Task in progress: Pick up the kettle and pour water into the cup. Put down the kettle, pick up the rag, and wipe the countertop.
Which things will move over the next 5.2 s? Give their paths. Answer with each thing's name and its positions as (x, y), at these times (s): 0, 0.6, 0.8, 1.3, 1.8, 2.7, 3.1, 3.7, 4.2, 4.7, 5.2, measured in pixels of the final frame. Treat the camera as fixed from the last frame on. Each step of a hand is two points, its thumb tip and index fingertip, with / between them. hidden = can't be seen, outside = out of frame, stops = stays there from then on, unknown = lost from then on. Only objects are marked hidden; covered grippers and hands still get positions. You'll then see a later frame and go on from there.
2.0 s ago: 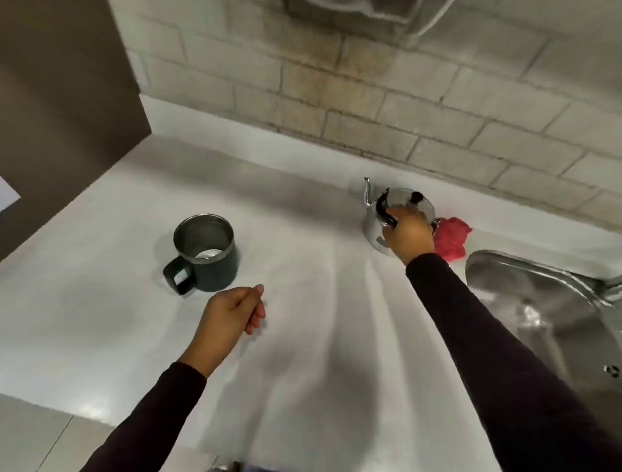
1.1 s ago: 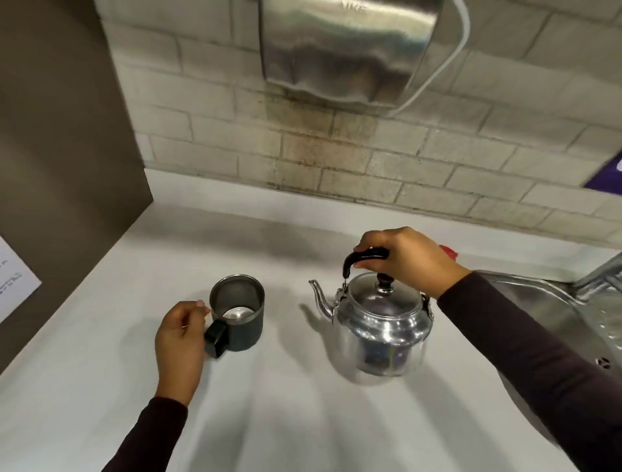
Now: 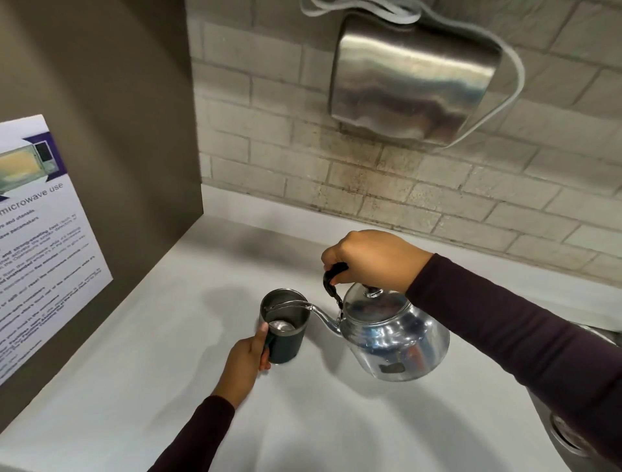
silver kettle with black handle: (391, 331) (394, 331) (396, 332) (401, 334) (403, 332) (402, 335) (388, 352) (438, 329) (434, 284) (430, 285) (435, 286)
left hand: (264, 321)/(260, 362) (263, 321)/(259, 362) (263, 321)/(259, 361) (264, 321)/(259, 361) (265, 321)/(259, 361) (264, 320)/(263, 361) (246, 303)/(257, 321) (362, 319)/(369, 339) (375, 316)/(384, 334) (385, 322)/(396, 341) (380, 331)/(391, 351)
right hand: (333, 277)/(335, 272) (329, 274)/(332, 269) (330, 274)/(330, 269) (331, 276)/(332, 272) (330, 273)/(330, 268) (334, 274)/(337, 268) (372, 288)/(375, 276) (438, 282)/(444, 277) (438, 253)/(440, 246) (444, 288)/(436, 268) (466, 310)/(462, 308)

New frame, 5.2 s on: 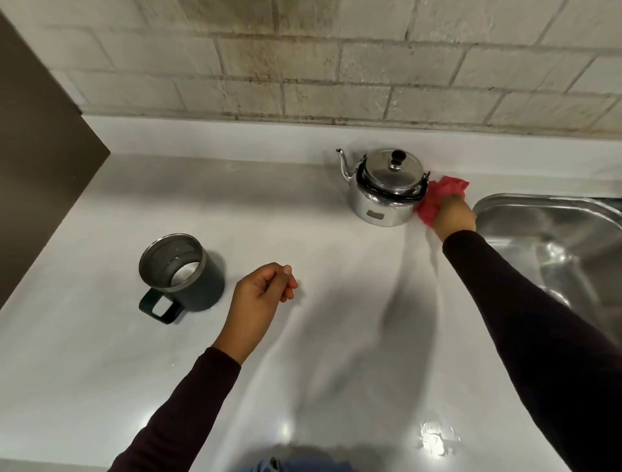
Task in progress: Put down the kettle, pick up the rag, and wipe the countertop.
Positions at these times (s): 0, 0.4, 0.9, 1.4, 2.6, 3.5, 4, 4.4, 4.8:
dark green metal mug: (181, 273) (181, 273) (181, 273) (178, 273) (91, 263) (163, 277) stops
red rag: (440, 198) (375, 267) (240, 298) (251, 267) (180, 247) (230, 309) (233, 311) (323, 296) (411, 246)
left hand: (285, 266)/(295, 288) (240, 277)/(250, 301) (120, 277)/(135, 295) (153, 278)/(155, 310) (52, 271)/(51, 318) (139, 285)/(154, 304) (98, 279)/(94, 291) (242, 296)/(236, 320) (312, 288)/(313, 310)
right hand: (429, 210)/(425, 208) (378, 300)/(371, 296) (251, 290)/(259, 283) (259, 275)/(258, 251) (188, 250)/(187, 233) (243, 322)/(249, 293) (246, 320)/(252, 294) (330, 306)/(335, 282) (409, 251)/(417, 236)

